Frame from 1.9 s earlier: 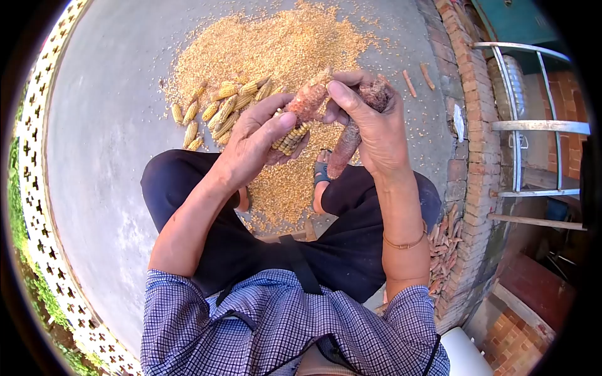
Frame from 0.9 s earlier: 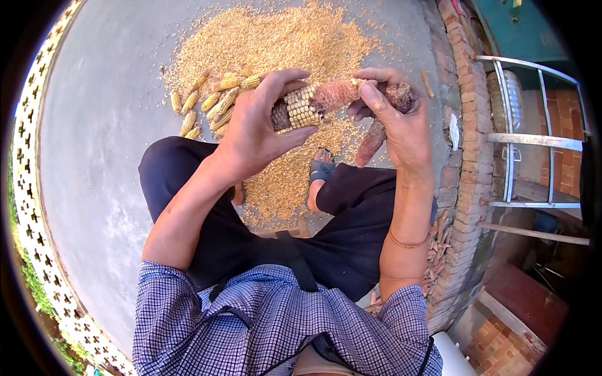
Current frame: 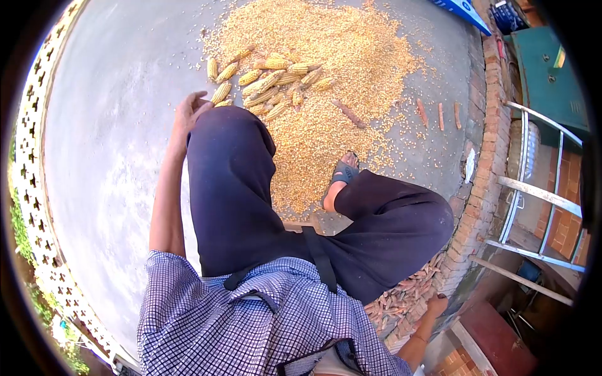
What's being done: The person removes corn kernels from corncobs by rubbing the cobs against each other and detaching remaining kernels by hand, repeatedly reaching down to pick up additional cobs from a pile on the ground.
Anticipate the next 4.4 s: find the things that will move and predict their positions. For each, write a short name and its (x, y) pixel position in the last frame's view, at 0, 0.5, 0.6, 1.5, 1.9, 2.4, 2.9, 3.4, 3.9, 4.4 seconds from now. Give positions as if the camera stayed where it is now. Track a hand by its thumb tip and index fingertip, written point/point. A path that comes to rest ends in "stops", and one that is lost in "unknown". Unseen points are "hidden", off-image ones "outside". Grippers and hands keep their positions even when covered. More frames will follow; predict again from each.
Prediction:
dark bare corncob: (439, 300) (454, 225) (455, 227) (460, 222) (459, 221) (460, 217) (461, 225) (499, 194) (413, 116) (412, 125)
plump ear of corn: (254, 86) (254, 86) (254, 86) (254, 86) (254, 86) (250, 87) (235, 19) (342, 47) (343, 77) (367, 97)
left hand: (210, 103)/(207, 95) (233, 166)/(229, 159) (234, 153)/(231, 147) (249, 92)/(249, 88) (255, 96)/(251, 92) (249, 93)/(246, 93) (210, 29)/(240, 23) (304, 4)/(383, 47) (324, 40)/(380, 83) (384, 125)/(368, 84)
right hand: (434, 294)/(436, 298) (454, 212)/(467, 200) (454, 212)/(467, 203) (456, 207)/(471, 199) (455, 205)/(470, 197) (454, 202)/(474, 193) (454, 210)/(466, 205) (488, 163)/(507, 153) (425, 74)/(414, 67) (427, 87)/(409, 72)

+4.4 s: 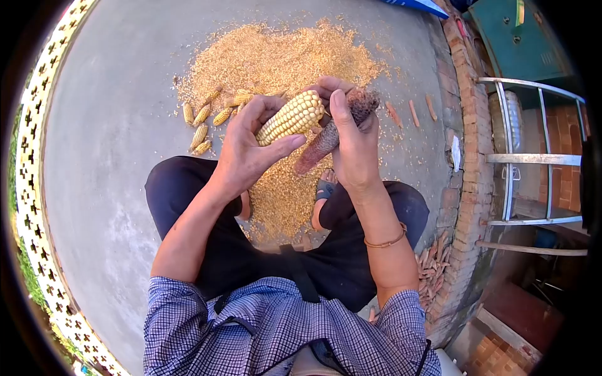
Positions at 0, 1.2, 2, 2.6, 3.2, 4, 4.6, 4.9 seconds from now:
dark bare corncob: (335, 132) (351, 140) (349, 142) (350, 140) (347, 143) (328, 131) (333, 140) (351, 123)
plump ear of corn: (290, 118) (309, 135) (309, 131) (309, 128) (308, 127) (304, 134) (310, 122) (320, 138)
left hand: (305, 139)/(290, 106) (315, 159)/(311, 132) (320, 158)/(316, 134) (323, 159)/(324, 143) (315, 157)/(316, 128) (302, 113)/(321, 120) (309, 109)/(324, 119) (321, 119)/(331, 127)
right hand: (337, 92)/(323, 82) (336, 98)/(330, 101) (329, 100)/(326, 104) (331, 100)/(327, 100) (329, 101)/(326, 96) (300, 112)/(316, 96) (312, 107)/(327, 90) (337, 91)/(341, 100)

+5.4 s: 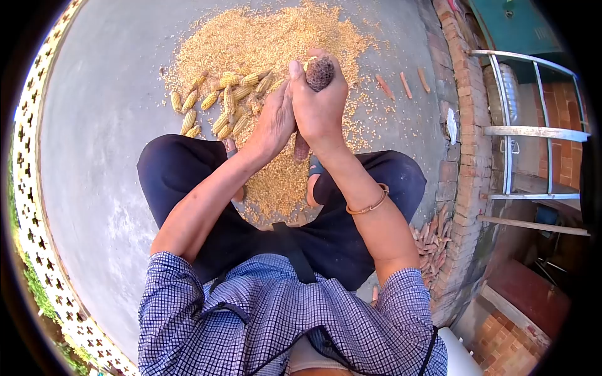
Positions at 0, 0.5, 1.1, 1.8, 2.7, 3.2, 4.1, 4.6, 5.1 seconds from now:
dark bare corncob: (311, 102) (324, 99) (325, 101) (322, 84) (316, 94) (325, 81) (323, 89) (337, 86) (303, 103)
plump ear of corn: (300, 98) (296, 90) (303, 85) (295, 94) (295, 79) (294, 82) (295, 89) (303, 98) (281, 110)
left hand: (297, 78)/(311, 85) (286, 69)/(308, 74) (292, 69)/(312, 70) (286, 72)/(311, 86) (281, 68)/(298, 82) (278, 66)/(300, 87) (287, 82)/(295, 90) (290, 80)/(314, 109) (295, 128)/(296, 116)
right hand: (293, 64)/(308, 61) (311, 51)/(307, 56) (319, 52)/(310, 53) (296, 54)/(307, 64) (310, 41)/(302, 55) (322, 42)/(317, 56) (323, 40)/(308, 51) (329, 43)/(325, 59) (288, 91)/(296, 86)

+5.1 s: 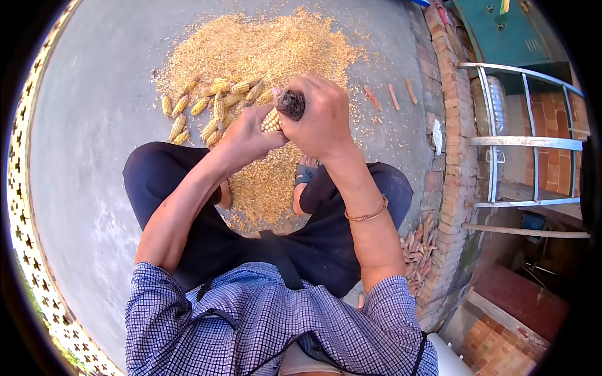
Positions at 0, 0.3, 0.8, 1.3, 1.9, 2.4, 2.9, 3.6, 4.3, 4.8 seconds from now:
dark bare corncob: (296, 113) (322, 107) (299, 111) (327, 110) (319, 94) (302, 110) (306, 109) (305, 106) (315, 102) (305, 108)
plump ear of corn: (274, 119) (287, 118) (274, 123) (278, 103) (292, 110) (284, 108) (289, 92) (285, 95) (295, 97) (286, 108)
left hand: (286, 138)/(288, 125) (280, 133)/(274, 117) (283, 137)/(283, 126) (283, 121)/(278, 107) (287, 97)/(295, 113) (285, 94)/(291, 87) (284, 87)/(287, 102) (281, 84)/(288, 86) (286, 84)/(293, 78) (285, 95)/(293, 91)
right hand: (282, 101)/(290, 96) (298, 78)/(303, 89) (280, 98)/(287, 95) (313, 65)/(313, 73) (307, 66)/(306, 74) (289, 69)/(295, 73) (307, 59)/(294, 65) (300, 58)/(292, 68) (309, 56)/(306, 66) (291, 67)/(304, 71)

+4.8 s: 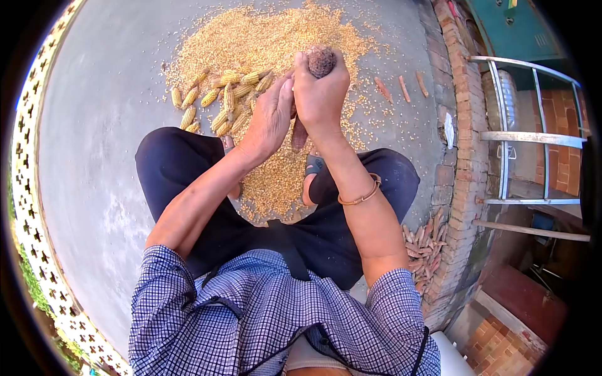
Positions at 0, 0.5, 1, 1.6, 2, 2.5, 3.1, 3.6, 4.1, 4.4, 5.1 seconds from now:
dark bare corncob: (312, 94) (301, 99) (311, 97) (310, 89) (299, 99) (319, 96) (305, 95) (301, 100) (321, 93) (329, 91) (323, 91)
plump ear of corn: (293, 94) (285, 77) (286, 82) (291, 93) (287, 82) (292, 82) (287, 95) (286, 88) (293, 89) (301, 80) (278, 70)
left hand: (291, 81)/(301, 78) (279, 65)/(290, 81) (286, 69)/(298, 81) (288, 74)/(306, 70) (287, 73)/(303, 75) (283, 72)/(302, 70) (285, 80)/(305, 80) (288, 74)/(304, 73) (286, 74)/(304, 79) (267, 66)/(300, 76) (278, 81)/(280, 63)
right hand: (297, 53)/(311, 57) (283, 55)/(294, 43) (294, 50)/(292, 53) (289, 52)/(297, 64) (277, 57)/(286, 63) (304, 45)/(299, 53) (284, 57)/(299, 65) (277, 61)/(294, 64) (297, 50)/(302, 53) (316, 46)/(321, 47) (300, 53)/(304, 54)

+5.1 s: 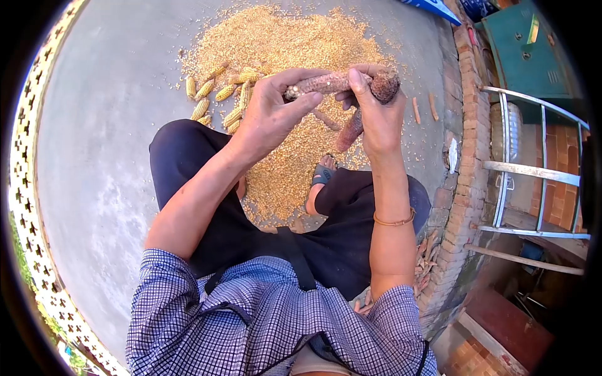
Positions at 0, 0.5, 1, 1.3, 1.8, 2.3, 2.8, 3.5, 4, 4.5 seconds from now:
dark bare corncob: (365, 113) (334, 131) (328, 134) (330, 136) (326, 130) (326, 130) (333, 129) (334, 132) (330, 137) (334, 133)
plump ear of corn: (325, 84) (307, 90) (307, 93) (311, 97) (309, 97) (307, 94) (308, 88) (310, 87) (305, 89) (314, 86)
left hand: (326, 96)/(326, 76) (308, 86)/(310, 70) (307, 78)/(318, 59) (317, 83)/(327, 63) (322, 104)/(322, 76) (302, 55)/(330, 72) (288, 47)/(328, 58) (299, 47)/(330, 52) (297, 55)/(333, 55) (313, 51)/(337, 50)
right hand: (351, 72)/(351, 72) (298, 125)/(303, 114) (294, 128)/(294, 116) (302, 129)/(296, 98) (297, 118)/(297, 97) (287, 127)/(291, 119) (294, 119)/(300, 113) (293, 120)/(302, 114) (291, 128)/(301, 127) (296, 122)/(308, 112)

